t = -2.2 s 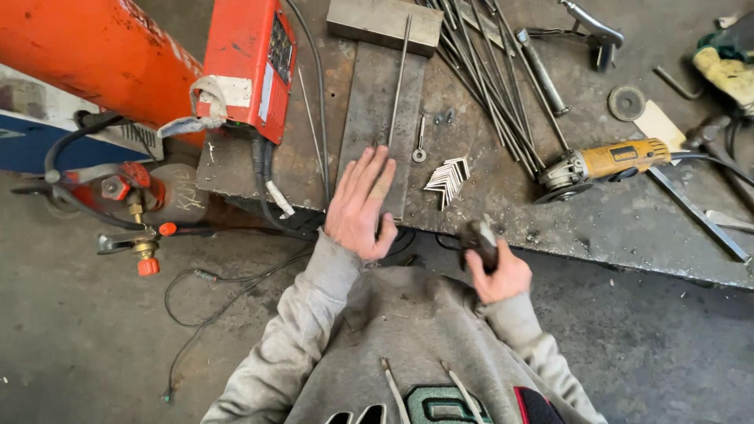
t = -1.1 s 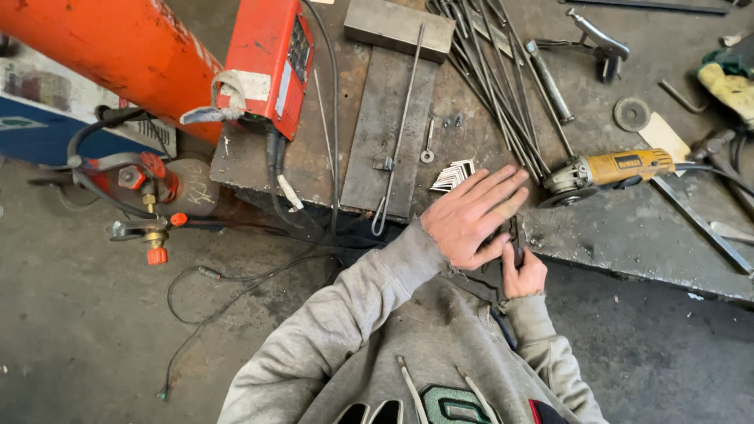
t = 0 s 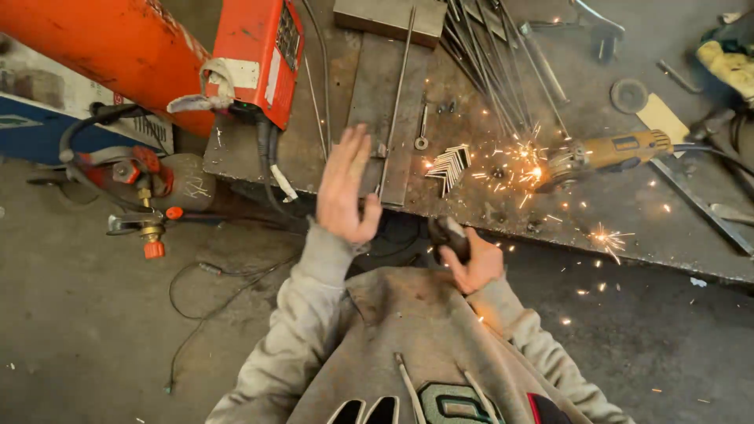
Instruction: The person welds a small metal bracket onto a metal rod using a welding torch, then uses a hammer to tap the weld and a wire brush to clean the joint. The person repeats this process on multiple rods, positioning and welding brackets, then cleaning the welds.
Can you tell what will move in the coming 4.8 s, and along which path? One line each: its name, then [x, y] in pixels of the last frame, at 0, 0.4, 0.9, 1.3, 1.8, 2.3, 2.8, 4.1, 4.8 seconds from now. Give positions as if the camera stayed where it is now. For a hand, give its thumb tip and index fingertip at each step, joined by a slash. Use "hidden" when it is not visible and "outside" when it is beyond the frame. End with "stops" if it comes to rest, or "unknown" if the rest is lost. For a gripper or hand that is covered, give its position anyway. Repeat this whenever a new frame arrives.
black welding electrode holder: [449, 237] [431, 225] [431, 221] [430, 216] [430, 217] [431, 216] [430, 215] [430, 209] [428, 209]
grey cloth strap of the welder: [210, 99] [210, 99] [210, 99] [210, 99] [210, 99] [210, 99] [210, 99] [206, 66] [218, 66]
left hand: [372, 197]/[369, 139] [297, 197]/[289, 174] [234, 120]/[218, 115] [228, 118]/[220, 117] [226, 117]/[218, 110] [225, 115]/[217, 111] [230, 110]/[238, 113] [219, 84]/[197, 84] [212, 92]/[222, 61]
right hand: [444, 248]/[461, 230] [419, 237]/[441, 230] [420, 231]/[443, 218] [420, 228]/[441, 219] [419, 228]/[440, 218] [421, 227]/[443, 214] [419, 225]/[441, 220] [419, 222]/[441, 213] [416, 219]/[432, 210]

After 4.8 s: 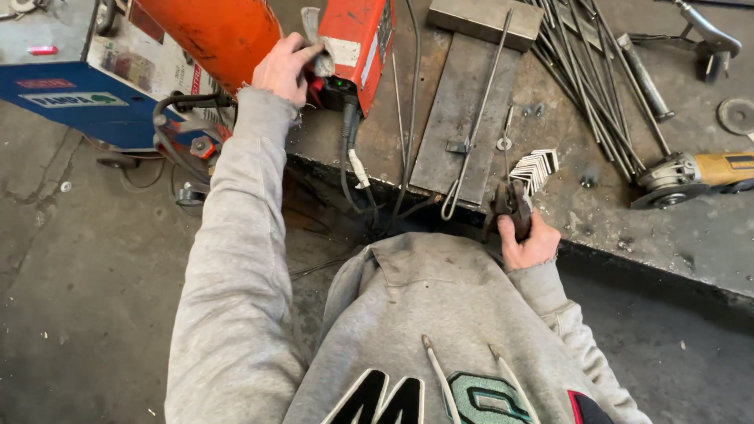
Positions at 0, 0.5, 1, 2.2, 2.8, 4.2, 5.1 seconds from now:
black welding electrode holder: [514, 208] [507, 210] [505, 211] [507, 211] [506, 228] stops
grey cloth strap of the welder: [317, 49] [321, 50] [324, 54] [327, 54] [309, 99] stops
left hand: [304, 75]/[321, 45] [330, 98]/[323, 45] [332, 100]/[327, 49] [325, 102]/[331, 52] [342, 167]/[329, 148] [496, 193]/[513, 137] [510, 198]/[527, 159]
right hand: [501, 217]/[516, 210] [493, 219]/[508, 221] [490, 217]/[506, 216] [492, 220]/[509, 216] [494, 234]/[513, 234] [496, 238]/[514, 231] [494, 240]/[511, 228]

